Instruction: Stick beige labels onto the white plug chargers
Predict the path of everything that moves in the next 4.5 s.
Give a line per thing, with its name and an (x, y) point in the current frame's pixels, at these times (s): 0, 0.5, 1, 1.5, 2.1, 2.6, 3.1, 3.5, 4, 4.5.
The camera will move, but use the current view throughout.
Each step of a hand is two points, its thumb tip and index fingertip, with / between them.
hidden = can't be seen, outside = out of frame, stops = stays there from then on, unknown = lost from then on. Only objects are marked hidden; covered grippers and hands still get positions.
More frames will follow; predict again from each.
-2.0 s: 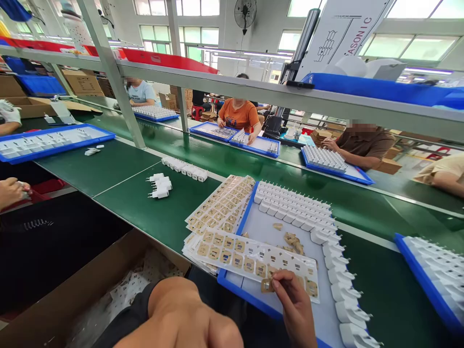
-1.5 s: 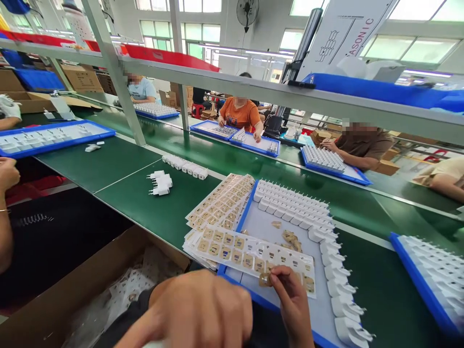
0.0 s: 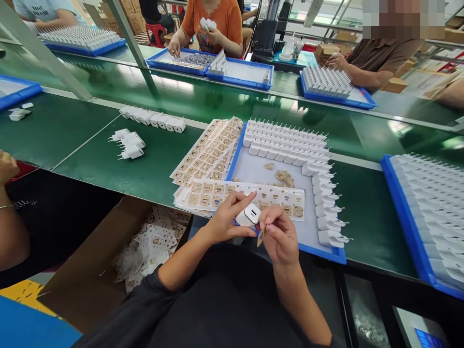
white plug charger: (249, 216) (253, 215) (253, 214) (251, 214) (250, 213) (249, 215) (236, 205) (165, 161) (138, 152) (139, 157)
beige label: (261, 235) (258, 217) (256, 216) (254, 216) (251, 218) (252, 219) (263, 226) hidden hidden hidden
white sheet of beige labels: (243, 196) (243, 196) (243, 196) (243, 196) (243, 196) (243, 196) (243, 196) (243, 196) (244, 199) (253, 212)
left hand: (255, 237)/(257, 193) (253, 225)/(255, 205) (252, 225)/(256, 205) (252, 225)/(256, 207) (252, 222)/(253, 213) (251, 221)/(252, 217) (237, 214)/(233, 197) (171, 162)/(165, 152) (155, 150)/(147, 143) (263, 212)/(280, 190)
right hand: (266, 224)/(266, 226) (268, 212)/(268, 211) (266, 211)/(265, 211) (260, 212)/(262, 212) (260, 210)/(259, 206) (258, 213)/(259, 211) (267, 214)/(266, 214) (277, 186)/(276, 175) (270, 190)/(265, 188) (272, 197)/(267, 191)

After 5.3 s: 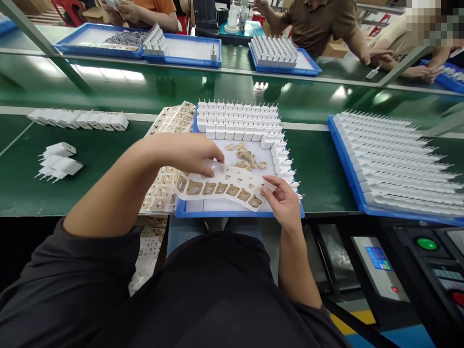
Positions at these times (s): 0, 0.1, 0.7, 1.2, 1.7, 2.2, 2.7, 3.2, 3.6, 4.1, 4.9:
white sheet of beige labels: (221, 187) (218, 184) (222, 171) (219, 158) (220, 158) (221, 156) (220, 153) (217, 151) stops
white plug charger: (291, 199) (291, 199) (291, 199) (291, 199) (291, 199) (291, 199) (291, 199) (289, 202) (221, 194) stops
beige label: hidden hidden (248, 206) (248, 206) (237, 199) (237, 199) (260, 243) (268, 243) (234, 214) (224, 207) (229, 194)
left hand: (212, 178)/(219, 169) (214, 169)/(222, 159) (237, 206)/(229, 216) (238, 189)/(234, 179) (239, 191)/(235, 179) (240, 189)/(235, 176) (252, 188)/(247, 181) (293, 207)/(295, 204) (224, 204)/(221, 186) (221, 202)/(218, 176) (221, 201)/(220, 183)
right hand: (263, 188)/(263, 178) (262, 189)/(261, 178) (258, 186)/(258, 179) (251, 190)/(248, 184) (245, 195)/(242, 191) (244, 201)/(243, 202) (268, 240)/(271, 242) (277, 243)/(280, 245) (242, 208)/(243, 208) (229, 199)/(230, 200) (235, 188)/(237, 188)

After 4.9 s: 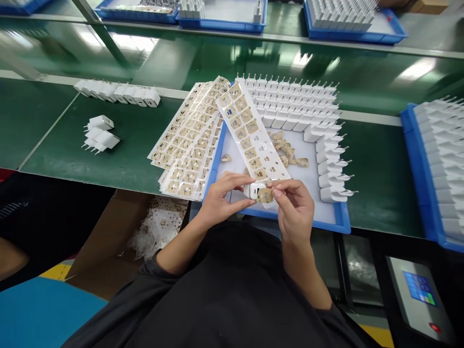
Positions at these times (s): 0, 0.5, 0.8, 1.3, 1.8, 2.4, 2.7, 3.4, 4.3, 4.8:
white plug charger: (254, 191) (256, 192) (255, 192) (254, 193) (252, 188) (253, 188) (251, 189) (149, 140) (103, 119) hidden
beige label: (265, 195) (260, 194) (259, 194) (256, 195) (253, 195) (255, 193) (252, 190) hidden hidden hidden
left hand: (255, 201)/(256, 181) (256, 204)/(257, 184) (256, 204)/(257, 184) (255, 203)/(257, 185) (255, 201)/(253, 189) (254, 203)/(251, 187) (253, 200)/(250, 183) (148, 141)/(142, 129) (111, 126)/(84, 108) (77, 83)/(44, 77)
right hand: (275, 190)/(278, 191) (269, 188)/(272, 188) (268, 189)/(271, 189) (262, 189)/(267, 187) (259, 189)/(261, 184) (262, 191)/(260, 182) (262, 198)/(260, 198) (291, 170)/(291, 157) (277, 168)/(275, 159) unknown

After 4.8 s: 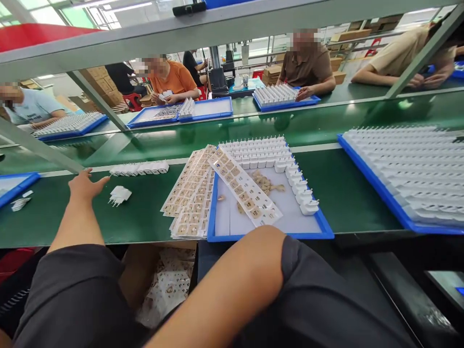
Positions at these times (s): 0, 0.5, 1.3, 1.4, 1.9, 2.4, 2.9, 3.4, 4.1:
white plug charger: (309, 208) (309, 208) (309, 208) (309, 208) (309, 208) (309, 208) (309, 208) (306, 204) (235, 216)
beige label: hidden hidden hidden hidden (256, 213) (263, 219) (276, 237) (281, 244) (230, 245)
left hand: (116, 168)/(95, 169) (139, 176)/(134, 169) (252, 205)/(241, 190) (251, 203)/(236, 187) (255, 209)/(255, 202) (252, 206)/(253, 201) (273, 201)/(279, 189) (301, 205)/(310, 202) (237, 223)/(225, 213)

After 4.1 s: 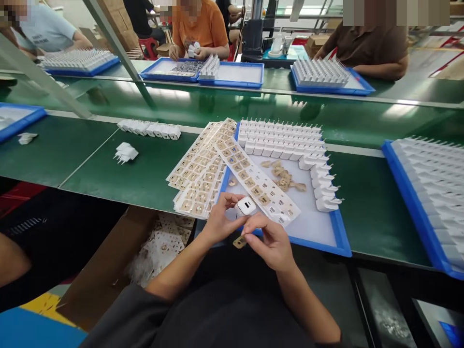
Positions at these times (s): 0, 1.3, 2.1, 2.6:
beige label: (240, 242) (247, 210) stops
right hand: (246, 233)/(245, 233) (254, 205)/(256, 204) (250, 205)/(253, 205) (257, 200)/(258, 195)

